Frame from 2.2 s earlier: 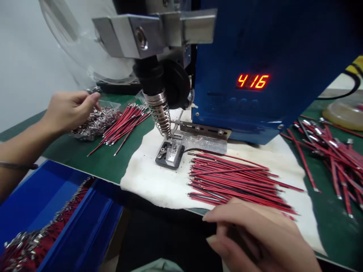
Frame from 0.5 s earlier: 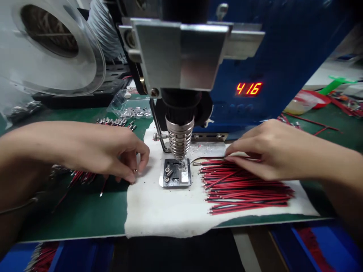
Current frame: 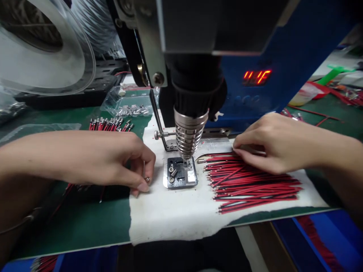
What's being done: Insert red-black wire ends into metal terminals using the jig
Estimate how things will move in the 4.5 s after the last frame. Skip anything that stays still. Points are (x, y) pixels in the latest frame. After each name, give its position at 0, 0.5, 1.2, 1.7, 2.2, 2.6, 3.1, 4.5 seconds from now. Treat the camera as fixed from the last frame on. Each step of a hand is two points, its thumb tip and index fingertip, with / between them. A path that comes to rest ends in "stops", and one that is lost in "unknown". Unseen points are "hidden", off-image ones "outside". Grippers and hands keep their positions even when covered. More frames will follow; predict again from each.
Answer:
small metal terminal: (147, 179) (150, 180) (159, 180) (166, 186) (174, 173) (177, 171) (180, 180) hidden
left hand: (152, 186)/(141, 192) (152, 184)/(147, 194) (163, 189)/(157, 188) (171, 195)/(158, 198) (179, 180)/(161, 198) (186, 178)/(159, 194) (182, 179)/(159, 188) (188, 194)/(159, 185)
right hand: (238, 148)/(249, 157) (228, 156)/(225, 162) (225, 161)/(224, 167) (217, 165)/(216, 166) (211, 172)/(209, 171) (211, 177)/(210, 177) (218, 196)/(214, 187) (204, 182)/(202, 187)

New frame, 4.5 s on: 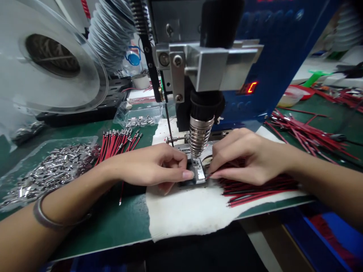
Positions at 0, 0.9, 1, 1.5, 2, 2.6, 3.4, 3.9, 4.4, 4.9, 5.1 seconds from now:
red-black wire: (209, 177) (211, 155) (210, 154) (209, 157) (209, 157) (209, 158) (210, 165) (209, 166) (207, 172) (201, 175) (200, 175)
left hand: (200, 188)/(173, 184) (192, 190)/(168, 191) (190, 188)/(167, 189) (197, 192)/(169, 188) (191, 185)/(169, 187) (194, 183)/(160, 180) (194, 183)/(159, 179) (195, 183)/(157, 178) stops
right hand: (212, 177)/(211, 181) (219, 148)/(218, 155) (221, 149)/(220, 156) (223, 156)/(221, 162) (220, 159)/(222, 167) (217, 165)/(211, 165) (217, 165)/(217, 166) (218, 167)/(218, 169) (214, 172)/(218, 175) (207, 173)/(208, 174) (205, 173)/(206, 173)

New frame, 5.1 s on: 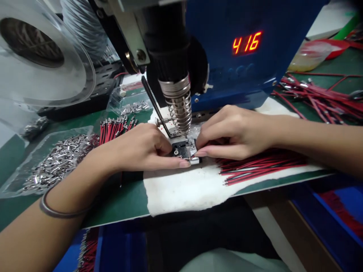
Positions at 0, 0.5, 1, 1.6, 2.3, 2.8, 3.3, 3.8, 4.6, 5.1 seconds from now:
red-black wire: (194, 156) (194, 155) (193, 155) (196, 153) (196, 154) (193, 156) (193, 155) (193, 155) (193, 155) (194, 147)
left hand: (189, 166)/(150, 163) (188, 165)/(150, 162) (191, 166)/(151, 163) (189, 169)/(153, 159) (190, 164)/(154, 163) (188, 163)/(154, 163) (188, 163)/(154, 163) (187, 163)/(153, 162) (197, 168)/(155, 163) unknown
right hand: (198, 153)/(202, 154) (198, 154)/(201, 153) (197, 154)/(199, 152) (200, 153)/(201, 143) (197, 154)/(199, 150) (195, 155)/(200, 153) (195, 155)/(199, 153) (197, 155)/(201, 153) (196, 154)/(201, 152) (198, 147)/(202, 138)

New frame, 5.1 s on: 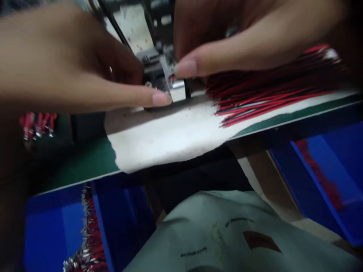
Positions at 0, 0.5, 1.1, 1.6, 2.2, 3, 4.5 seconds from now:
red-black wire: (174, 77) (182, 78) (188, 65) (193, 71) (204, 63) hidden (183, 82)
right hand: (178, 65)/(187, 66) (187, 69)/(192, 71) (195, 56)/(205, 74) (202, 56)/(215, 73) unknown

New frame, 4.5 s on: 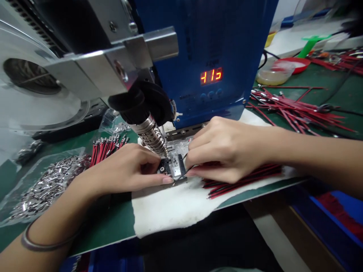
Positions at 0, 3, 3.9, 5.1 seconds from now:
red-black wire: (183, 176) (184, 177) (190, 167) (189, 169)
right hand: (189, 170)/(196, 170) (189, 173)/(199, 168) (195, 164)/(204, 165) (192, 166)/(201, 168)

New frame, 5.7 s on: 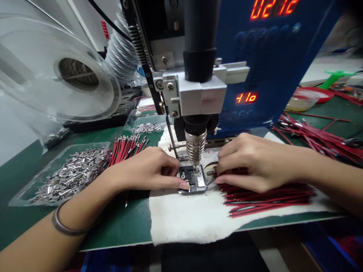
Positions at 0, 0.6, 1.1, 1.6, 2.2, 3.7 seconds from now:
small metal terminal: (187, 187) (187, 186) (188, 183) (189, 182) (187, 179) (200, 179)
red-black wire: (212, 181) (212, 182) (209, 183) (210, 182) (210, 180) (219, 172)
left hand: (195, 190)/(162, 184) (194, 189)/(162, 184) (193, 188)/(162, 184) (192, 185)/(165, 181) (192, 187)/(164, 181) (190, 183)/(171, 174)
right hand: (216, 178)/(222, 182) (217, 180)/(224, 182) (211, 184)/(214, 185) (207, 186)/(214, 182) (207, 185)/(215, 182) (210, 182)/(219, 170)

